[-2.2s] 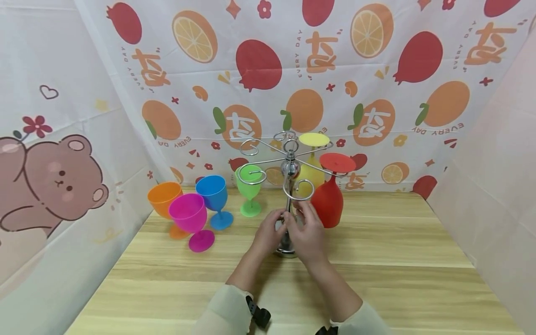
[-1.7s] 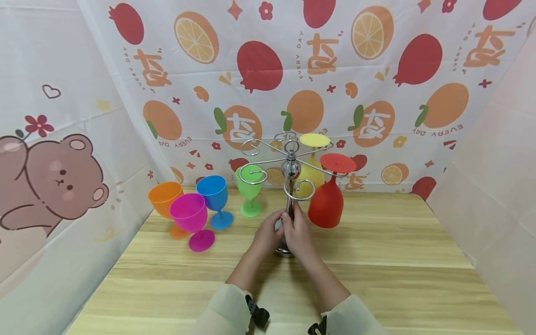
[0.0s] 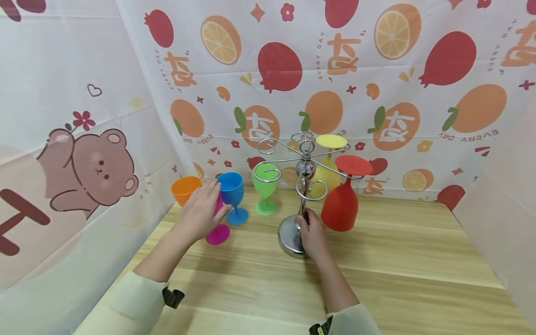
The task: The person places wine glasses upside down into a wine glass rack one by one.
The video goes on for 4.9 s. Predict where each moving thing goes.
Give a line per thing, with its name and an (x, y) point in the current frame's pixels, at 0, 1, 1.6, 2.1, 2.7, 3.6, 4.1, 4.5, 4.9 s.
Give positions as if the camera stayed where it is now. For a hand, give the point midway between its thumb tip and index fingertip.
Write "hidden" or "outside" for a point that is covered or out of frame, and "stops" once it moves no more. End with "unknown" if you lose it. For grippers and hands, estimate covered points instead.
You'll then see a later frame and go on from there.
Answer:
magenta plastic wine glass: (217, 221) (218, 215) (220, 216) (225, 219) (237, 221) (255, 222) (262, 221) (268, 220) (272, 219)
left hand: (211, 196) (208, 195) (210, 198) (212, 197) (215, 194) (225, 200) (233, 201) (242, 202) (248, 203)

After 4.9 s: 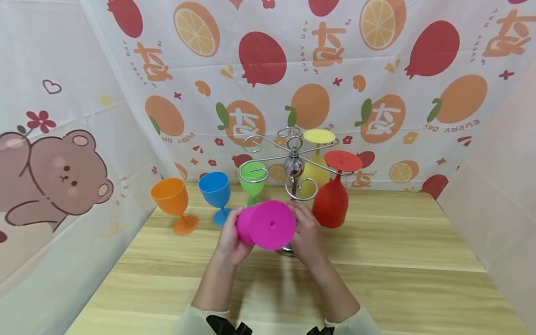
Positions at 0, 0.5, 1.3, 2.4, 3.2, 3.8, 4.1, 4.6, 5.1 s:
magenta plastic wine glass: (261, 226) (260, 220) (261, 221) (262, 220) (266, 214) (270, 219) (277, 221) (287, 222) (291, 222)
left hand: (234, 205) (236, 205) (240, 204) (239, 204) (238, 203) (248, 213) (254, 215) (259, 218) (262, 220)
right hand: (268, 213) (263, 219) (250, 228) (251, 227) (253, 222) (256, 227) (264, 228) (271, 231) (275, 229)

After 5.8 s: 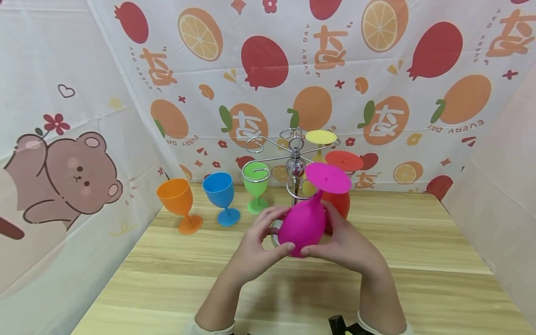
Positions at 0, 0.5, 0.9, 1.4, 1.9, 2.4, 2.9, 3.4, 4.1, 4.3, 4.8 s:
magenta plastic wine glass: (307, 218) (309, 215) (307, 209) (305, 207) (302, 208) (300, 209) stops
right hand: (290, 226) (293, 221) (294, 214) (295, 210) (295, 209) (294, 210) (292, 213) (287, 220) (290, 214) stops

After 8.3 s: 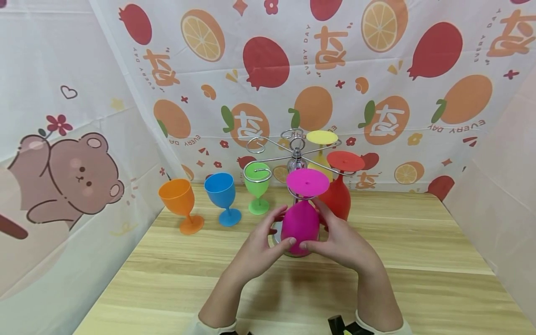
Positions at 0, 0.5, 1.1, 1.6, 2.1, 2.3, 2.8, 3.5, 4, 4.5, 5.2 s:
left hand: (279, 224) (280, 224) (280, 224) (280, 225) (270, 216) (261, 213) (258, 211) (271, 196) (282, 194) (286, 198) (286, 197)

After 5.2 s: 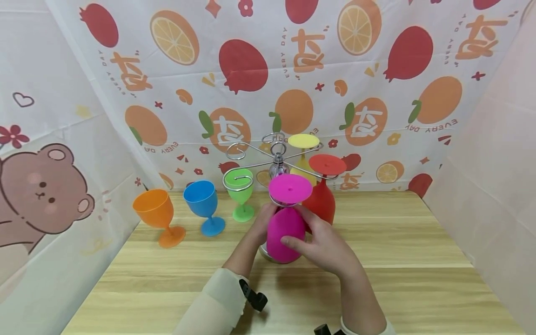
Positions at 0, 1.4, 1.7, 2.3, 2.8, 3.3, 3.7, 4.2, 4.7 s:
magenta plastic wine glass: (286, 225) (298, 219) (305, 214) (314, 203) (319, 203) (319, 200) (321, 198) stops
chrome wine glass rack: (278, 170) (278, 184) (281, 188) (285, 190) (284, 190) (282, 190) (283, 188) stops
left hand: (270, 202) (269, 204) (270, 204) (274, 203) (275, 205) (276, 212) stops
right hand: (270, 221) (282, 215) (290, 209) (301, 193) (304, 192) (308, 193) (311, 194) (324, 198) (274, 228)

